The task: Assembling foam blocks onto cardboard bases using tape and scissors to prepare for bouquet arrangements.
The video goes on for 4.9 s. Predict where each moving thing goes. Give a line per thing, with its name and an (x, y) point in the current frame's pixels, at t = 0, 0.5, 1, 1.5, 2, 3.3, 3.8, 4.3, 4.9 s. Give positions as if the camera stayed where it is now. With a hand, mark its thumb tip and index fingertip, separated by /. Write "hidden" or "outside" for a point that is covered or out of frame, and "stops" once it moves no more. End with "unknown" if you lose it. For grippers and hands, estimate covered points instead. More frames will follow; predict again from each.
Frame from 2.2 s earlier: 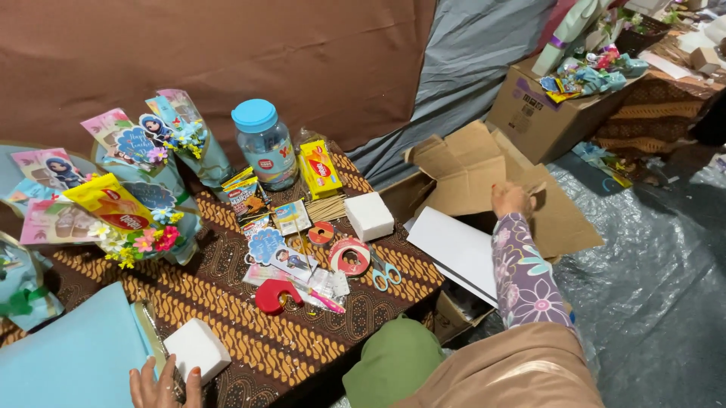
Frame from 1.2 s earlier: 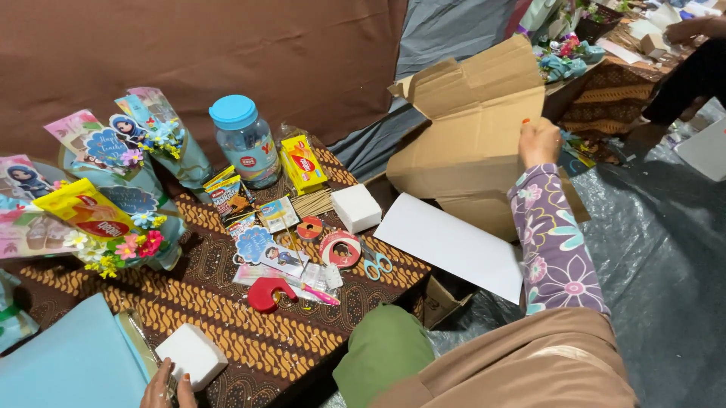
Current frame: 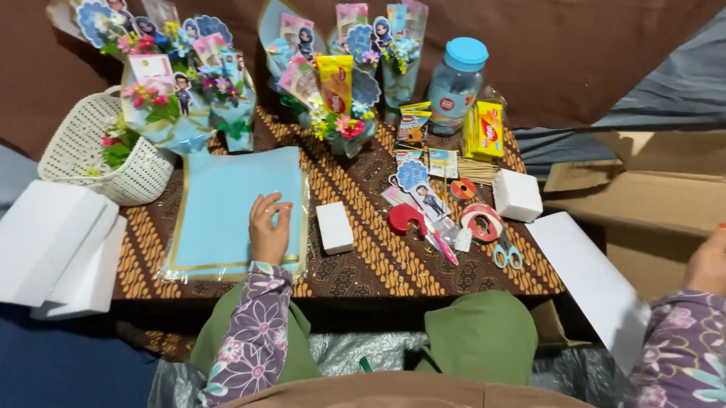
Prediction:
flattened cardboard box with flaps: (647, 184) (628, 196) stops
white foam block: (335, 228) (335, 228) (335, 224) (350, 231) (350, 229) (346, 237) stops
pink utility knife: (444, 247) (444, 247) (438, 241) (440, 242) (455, 241) (428, 229) (410, 223) (412, 241) (429, 236)
left hand: (288, 209)/(290, 209) (311, 229)/(299, 209) (356, 240)/(312, 206) (349, 258)/(331, 211) (355, 252)/(334, 221) (309, 235)/(294, 211) (372, 234)/(363, 226) (387, 224)/(385, 221) (419, 250)/(415, 246)
right hand: (704, 225)/(711, 241) (438, 249)/(439, 243) (437, 256)/(449, 252) (442, 254)/(450, 249) (456, 256)/(462, 254) (425, 237)/(429, 232) (419, 234)/(412, 240) (419, 249)/(414, 258) (436, 237)/(434, 238)

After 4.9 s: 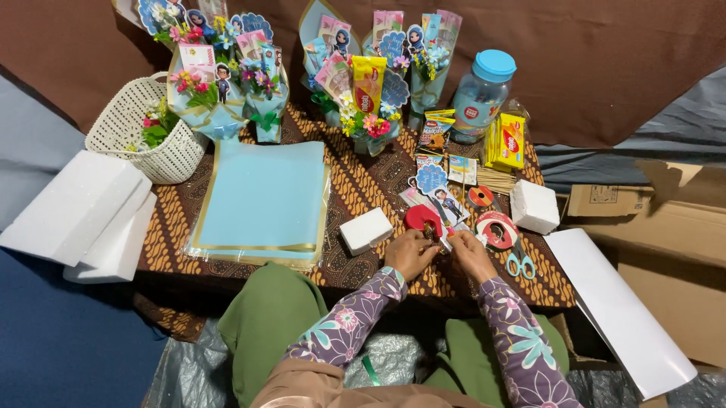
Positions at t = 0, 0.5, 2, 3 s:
pink utility knife: (445, 238) (442, 237) (413, 239) (402, 244)
left hand: (435, 249)/(430, 245) (388, 237)/(367, 206) (368, 241)/(357, 213) (374, 255)/(353, 208)
right hand: (452, 238)/(450, 239) (451, 245)/(445, 244) (413, 255)/(415, 252) (402, 254)/(413, 250)

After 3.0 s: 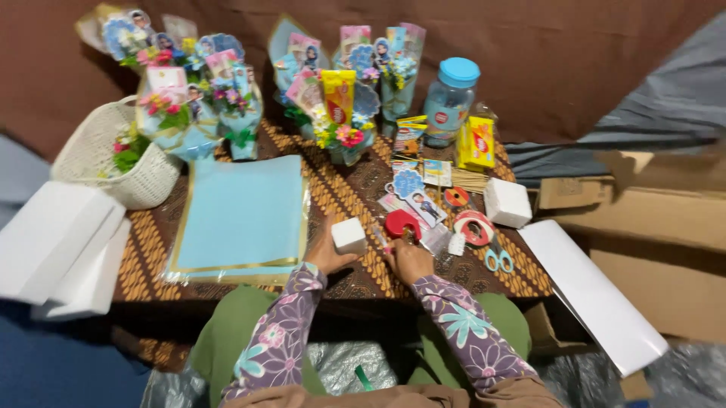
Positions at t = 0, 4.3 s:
left hand: (358, 259)/(334, 215) (359, 215)/(349, 193)
right hand: (387, 256)/(397, 251) outside

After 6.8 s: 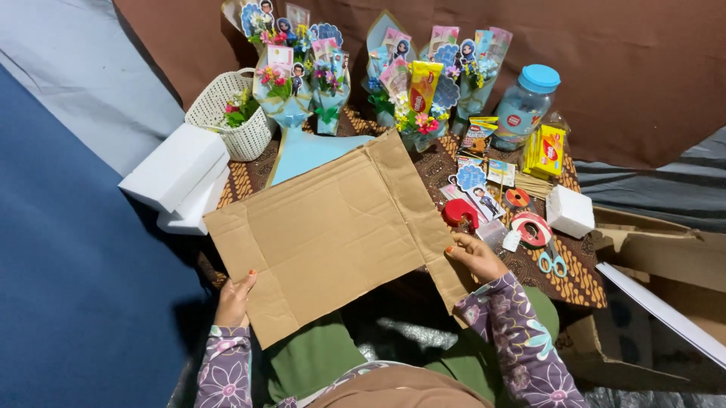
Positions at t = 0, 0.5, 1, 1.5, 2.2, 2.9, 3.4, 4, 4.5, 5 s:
L-shaped cardboard sheet: (335, 236) (331, 211) (336, 222) (336, 235) (330, 231) (327, 231) (328, 229) (306, 244) (289, 265) (288, 274)
left hand: (254, 272)/(252, 265) (273, 187)/(253, 177) (241, 184)/(227, 150) (347, 328)/(356, 321) (325, 291)/(323, 290) (339, 288)/(337, 292) (339, 286)/(337, 290) (298, 299)/(299, 298) (262, 318)/(259, 320) (223, 323)/(206, 328)
right hand: (445, 251)/(441, 241) (418, 246)/(426, 253) (381, 273)/(377, 272) (368, 284)/(373, 290) (398, 285)/(396, 292) (550, 259)/(565, 261) (543, 265)/(566, 260) (545, 263)/(565, 278) (549, 267)/(571, 277) (570, 273)/(580, 281)

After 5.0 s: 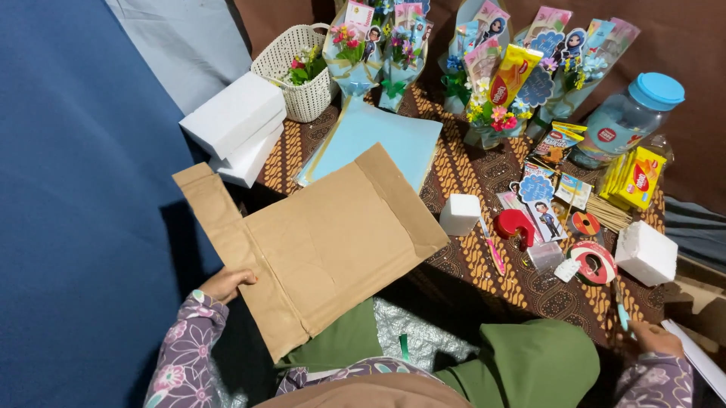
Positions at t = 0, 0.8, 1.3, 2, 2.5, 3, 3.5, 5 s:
white foam block: (459, 214) (459, 214) (459, 214) (459, 214) (459, 214) (459, 214) (459, 214) (536, 244)
L-shaped cardboard sheet: (323, 247) (342, 247) (348, 249) (362, 246) (345, 254) (346, 256) (360, 244) (400, 220)
light blue-handled scissors: (622, 312) (654, 327) (471, 250) (471, 248) (455, 254) (458, 262) (484, 256) (524, 310)
left hand: (253, 279)/(237, 280) (258, 256)/(239, 256) (265, 245)/(266, 239) (277, 245)/(253, 224) (359, 286)/(340, 248) (364, 297)/(352, 261) (382, 289)/(386, 290) (427, 259)/(422, 257)
right hand: (629, 324)/(639, 335) (642, 334)/(628, 326) (448, 260)/(458, 253) (442, 252)/(443, 240) (422, 266)/(422, 258) (429, 273)/(441, 273) (466, 260)/(470, 257) (509, 311)/(502, 314)

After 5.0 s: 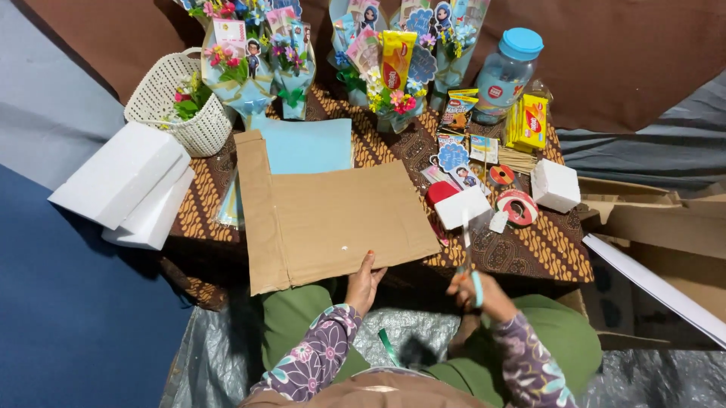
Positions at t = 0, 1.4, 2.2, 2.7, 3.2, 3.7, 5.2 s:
white foam block: (462, 207) (483, 233) (480, 237) (416, 189) (386, 180) (387, 180) (383, 190)
L-shaped cardboard sheet: (335, 224) (320, 224) (321, 209) (329, 219) stops
light blue-handled scissors: (471, 270) (560, 252) stops
left hand: (372, 254)/(367, 252) (366, 252)/(368, 253) (358, 241)/(370, 225) (361, 271)/(372, 242) (363, 217)/(358, 195) (369, 189)/(370, 162) (370, 183)/(365, 170)
right hand: (456, 278)/(452, 282) (545, 259)/(574, 261) (503, 250)/(499, 223) (428, 206)/(430, 176) (394, 187)/(392, 163) (393, 186)/(389, 164) (391, 179)/(403, 180)

